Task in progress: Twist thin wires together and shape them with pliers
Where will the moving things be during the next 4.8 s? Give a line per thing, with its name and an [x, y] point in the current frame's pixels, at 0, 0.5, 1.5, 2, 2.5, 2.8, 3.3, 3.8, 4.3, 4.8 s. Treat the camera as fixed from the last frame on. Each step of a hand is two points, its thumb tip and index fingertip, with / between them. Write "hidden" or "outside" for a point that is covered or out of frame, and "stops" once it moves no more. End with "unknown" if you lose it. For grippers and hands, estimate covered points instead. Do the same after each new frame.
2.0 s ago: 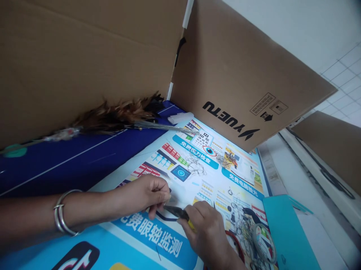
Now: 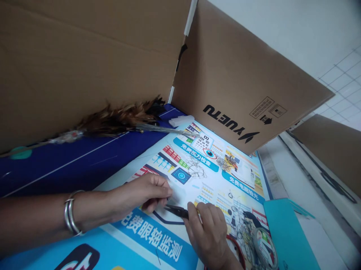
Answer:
yellow-handled pliers: [184, 213] [183, 213] [181, 215] [179, 217] [177, 220] [176, 221] [177, 223] [179, 217] [182, 212] [185, 209]
short thin wire: [166, 203] [165, 205] [163, 208] [161, 207] [160, 211] [159, 212] [160, 211] [163, 203] [157, 176] [157, 179]
left hand: [177, 189]/[164, 201] [178, 190]/[165, 202] [176, 195]/[163, 205] [175, 197]/[165, 203] [172, 200]/[163, 210] [169, 200]/[162, 211] [169, 200]/[162, 212] [169, 192]/[164, 202] [158, 170]/[156, 174] [159, 172]/[160, 176]
right hand: [191, 215]/[189, 204] [188, 216]/[188, 204] [186, 217]/[186, 207] [181, 220]/[184, 210] [175, 224]/[178, 222] [173, 228]/[179, 234] [172, 232]/[186, 238] [173, 225]/[176, 224] [176, 218]/[179, 214] [180, 214]/[181, 212]

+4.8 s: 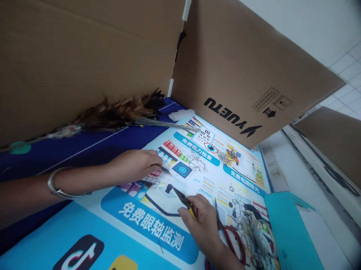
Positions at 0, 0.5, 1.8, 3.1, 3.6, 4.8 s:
short thin wire: [161, 248] [161, 248] hidden [177, 196] [176, 186] [175, 195]
left hand: [160, 166]/[162, 170] [160, 244]/[162, 246] [160, 227]/[171, 227] [174, 195]/[171, 203] [180, 179]/[178, 184] [178, 186]/[172, 202]
right hand: [182, 207]/[183, 205] [185, 204]/[186, 200] [184, 206]/[186, 201] [185, 205]/[186, 202] [189, 205]/[190, 198] [187, 209]/[195, 195]

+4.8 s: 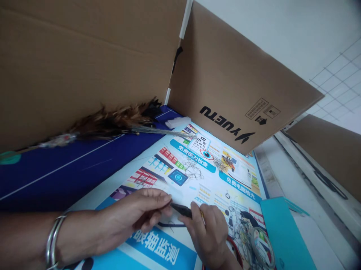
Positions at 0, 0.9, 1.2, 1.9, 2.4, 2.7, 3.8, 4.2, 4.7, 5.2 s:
yellow-handled pliers: [187, 211] [185, 214] [185, 214] [183, 218] [181, 224] [181, 224] [181, 215] [180, 215] [180, 217] [179, 218]
short thin wire: [170, 204] [167, 208] [167, 208] [163, 210] [157, 217] [157, 217] [163, 208] [162, 208] [162, 209] [161, 210]
left hand: [173, 195]/[167, 212] [173, 194]/[166, 205] [173, 195]/[166, 205] [173, 198]/[163, 209] [167, 211]/[158, 219] [168, 211]/[158, 217] [175, 195]/[165, 205] [173, 197]/[162, 207] [173, 199]/[162, 207] [170, 200]/[162, 208]
right hand: [183, 218]/[191, 203] [185, 218]/[189, 205] [185, 219]/[189, 205] [182, 222]/[185, 213] [177, 233]/[184, 234] [176, 231]/[183, 233] [186, 217]/[186, 206] [185, 218]/[185, 207] [185, 220]/[184, 208] [185, 220]/[184, 209]

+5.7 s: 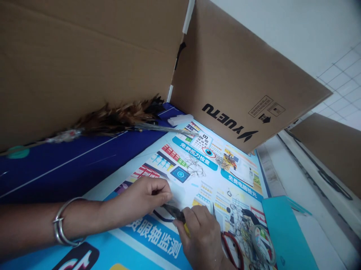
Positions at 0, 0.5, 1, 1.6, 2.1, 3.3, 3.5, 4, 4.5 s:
yellow-handled pliers: [179, 215] [179, 217] [180, 214] [188, 203] [193, 200] [194, 202] [192, 206] [188, 213] [192, 208]
short thin wire: [164, 204] [165, 206] [166, 186] [158, 178] hidden hidden hidden hidden hidden
short thin wire: hidden hidden hidden hidden hidden [178, 191] [175, 197] [169, 207] [175, 201]
left hand: [172, 195]/[163, 203] [170, 196]/[162, 207] [170, 181]/[166, 189] [159, 172]/[157, 178] [170, 222]/[174, 219] [179, 188]/[172, 191] [177, 193]/[174, 194] [175, 203]/[174, 199] [180, 192]/[172, 202]
right hand: [177, 220]/[182, 216] [176, 223]/[180, 227] [177, 218]/[179, 213] [185, 209]/[185, 207] [189, 205]/[188, 202] [195, 206]/[195, 199] [195, 208]/[195, 199] [191, 213]/[191, 203] [195, 210]/[197, 201]

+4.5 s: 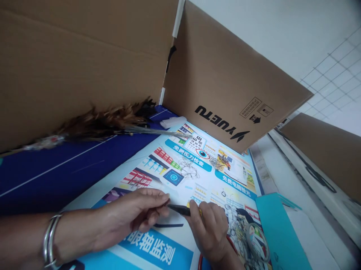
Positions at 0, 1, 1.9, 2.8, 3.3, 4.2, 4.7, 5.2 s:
yellow-handled pliers: [186, 211] [182, 214] [182, 214] [182, 214] [181, 214] [181, 214] [180, 213] [181, 219]
short thin wire: [168, 205] [164, 210] [164, 210] [163, 210] [162, 211] [161, 210] [162, 207] [162, 212]
left hand: [172, 195]/[164, 206] [171, 199]/[163, 205] [170, 200]/[161, 208] [170, 201]/[161, 208] [169, 201]/[162, 207] [170, 200]/[161, 206] [171, 200]/[162, 204] [169, 207]/[161, 209]
right hand: [188, 213]/[191, 203] [191, 213]/[187, 206] [192, 213]/[187, 206] [193, 213]/[187, 206] [192, 214]/[185, 206] [192, 214]/[186, 207] [179, 216]/[182, 213] [177, 226]/[183, 229]

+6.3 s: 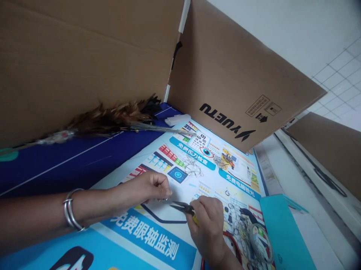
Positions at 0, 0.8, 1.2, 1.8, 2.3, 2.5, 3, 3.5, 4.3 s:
yellow-handled pliers: [188, 209] [182, 209] [181, 209] [180, 210] [180, 211] [180, 211] [179, 213] [180, 216] [181, 218]
left hand: [175, 194]/[165, 195] [175, 193]/[163, 198] [175, 193]/[163, 198] [174, 193]/[162, 198] [174, 194]/[162, 198] [175, 193]/[162, 198] [174, 193]/[163, 200] [173, 197]/[164, 204] [170, 197]/[163, 206]
right hand: [191, 208]/[190, 206] [190, 210]/[187, 202] [189, 211]/[186, 203] [188, 212]/[186, 203] [188, 213]/[186, 204] [188, 213]/[186, 204] [187, 213]/[185, 207] [180, 216]/[183, 215] [176, 223]/[184, 233]

